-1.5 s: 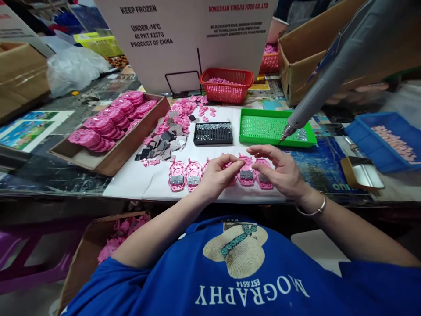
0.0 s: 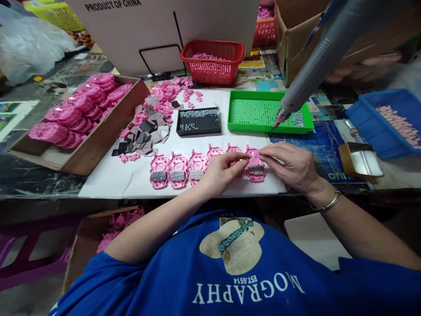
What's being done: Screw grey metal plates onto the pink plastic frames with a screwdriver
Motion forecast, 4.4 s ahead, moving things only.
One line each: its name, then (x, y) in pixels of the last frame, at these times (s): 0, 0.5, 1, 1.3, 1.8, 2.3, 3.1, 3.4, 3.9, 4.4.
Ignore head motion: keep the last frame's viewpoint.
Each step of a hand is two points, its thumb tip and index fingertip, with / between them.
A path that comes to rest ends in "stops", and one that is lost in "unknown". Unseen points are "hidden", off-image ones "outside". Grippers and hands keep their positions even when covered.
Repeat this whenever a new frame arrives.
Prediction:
left hand: (251, 163)/(253, 165) (246, 175)/(251, 172) (245, 175)/(250, 174) (245, 175)/(249, 173) (246, 174)/(249, 173) (245, 175)/(248, 173) (255, 169)/(257, 163) (248, 159)/(253, 157) (230, 148)/(239, 149) unknown
right hand: (262, 160)/(255, 155) (255, 154)/(252, 153) (253, 152)/(251, 153) (253, 152)/(253, 154) (252, 152)/(253, 156) (272, 140)/(266, 141) (283, 154)/(276, 151) (264, 159)/(258, 154) (226, 169)/(225, 161) (233, 161)/(233, 155)

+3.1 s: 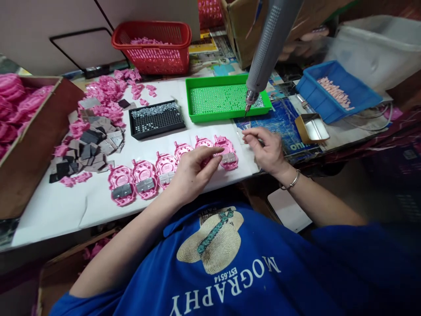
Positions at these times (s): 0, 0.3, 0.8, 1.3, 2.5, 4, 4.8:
small pink plastic piece: hidden hidden (189, 159) (188, 153) (186, 158) (189, 158) (199, 146)
left hand: (222, 158)/(225, 151) (211, 150)/(218, 146) (191, 142)/(204, 141) unknown
right hand: (247, 137)/(241, 136) (231, 146)/(225, 142) (193, 165)/(190, 157) (197, 155)/(198, 149) (199, 160)/(194, 152) (194, 165)/(196, 155) (203, 142)/(202, 144)

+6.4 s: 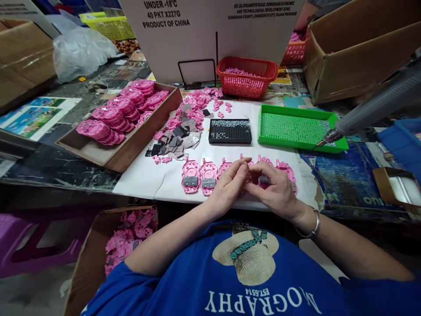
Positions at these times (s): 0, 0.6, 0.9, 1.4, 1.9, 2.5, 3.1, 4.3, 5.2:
small pink plastic piece: hidden (244, 174) (247, 173) (247, 171) (246, 163) (245, 162) (245, 162) hidden hidden
left hand: (250, 163)/(254, 164) (246, 168)/(236, 186) (248, 170)/(237, 188) (245, 170)/(243, 179) (246, 185)/(245, 174) (240, 184)/(245, 179) (244, 181)/(249, 176) (223, 165)/(224, 180) (228, 171)/(229, 179)
right hand: (242, 183)/(245, 175) (249, 182)/(250, 164) (251, 181)/(247, 175) (252, 177)/(249, 176) (250, 162)/(251, 165) (246, 161)/(248, 165) (247, 162)/(248, 165) (233, 174)/(230, 165) (235, 176)/(231, 156)

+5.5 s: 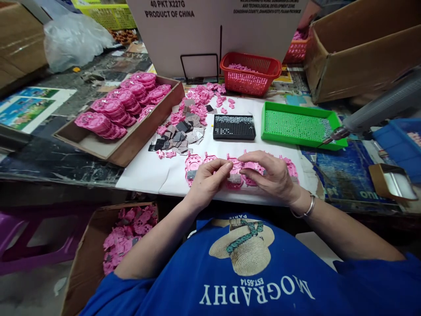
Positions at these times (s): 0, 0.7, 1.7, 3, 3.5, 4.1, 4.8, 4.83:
left hand: (235, 162)/(231, 175) (236, 162)/(231, 177) (230, 183)/(234, 181) (198, 145)/(216, 142) (209, 156)/(217, 162) (216, 186)/(212, 178) (209, 179)/(212, 173) (201, 174)/(209, 168)
right hand: (241, 171)/(238, 162) (242, 169)/(246, 154) (231, 162)/(232, 163) (208, 181)/(209, 173) (214, 164)/(210, 158) (211, 159)/(213, 158) (209, 156)/(212, 158) (207, 156)/(210, 156)

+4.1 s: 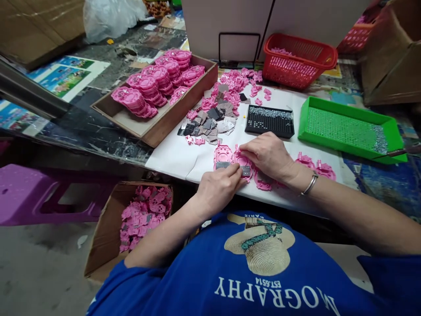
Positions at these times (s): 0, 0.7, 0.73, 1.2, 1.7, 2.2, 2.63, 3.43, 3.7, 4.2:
small pink plastic piece: hidden hidden hidden (220, 166) (230, 153) (224, 149) (222, 150) stops
left hand: (246, 181)/(241, 172) (245, 173)/(245, 168) (241, 167)/(244, 161) (212, 132)/(238, 142) (230, 154)/(229, 148) (223, 146)/(223, 151) (230, 170)/(227, 161) (230, 170)/(227, 164) (229, 169)/(228, 162) (269, 176)/(272, 167)
right hand: (242, 152)/(242, 151) (240, 149)/(242, 151) (240, 148)/(241, 149) (223, 174)/(218, 168) (235, 152)/(231, 156) (228, 154)/(224, 149) (226, 147)/(228, 147) (224, 147)/(224, 149) (226, 150)/(225, 150) unknown

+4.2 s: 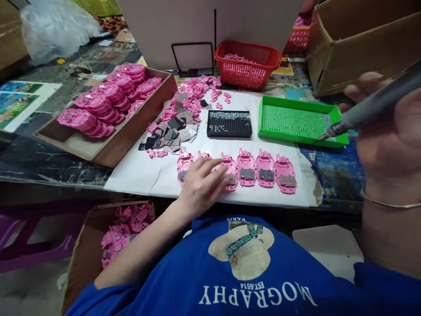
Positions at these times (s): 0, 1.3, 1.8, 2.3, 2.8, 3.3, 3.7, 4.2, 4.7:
grey electric screwdriver: hidden (353, 46) (368, 52) (337, 54) (301, 67) (296, 72) (332, 71) (379, 116) (364, 118)
black screw tray: (229, 124) (230, 123) (245, 127) (248, 131) stops
green screw tray: (303, 122) (306, 111) (310, 110) stops
left hand: (227, 179)/(229, 170) (224, 135)/(224, 139) (239, 135)/(238, 143) (256, 169)/(255, 163) (252, 184)/(252, 174) (254, 186)/(253, 174) (254, 186)/(253, 173) (293, 199)/(294, 177) (288, 190)/(291, 177)

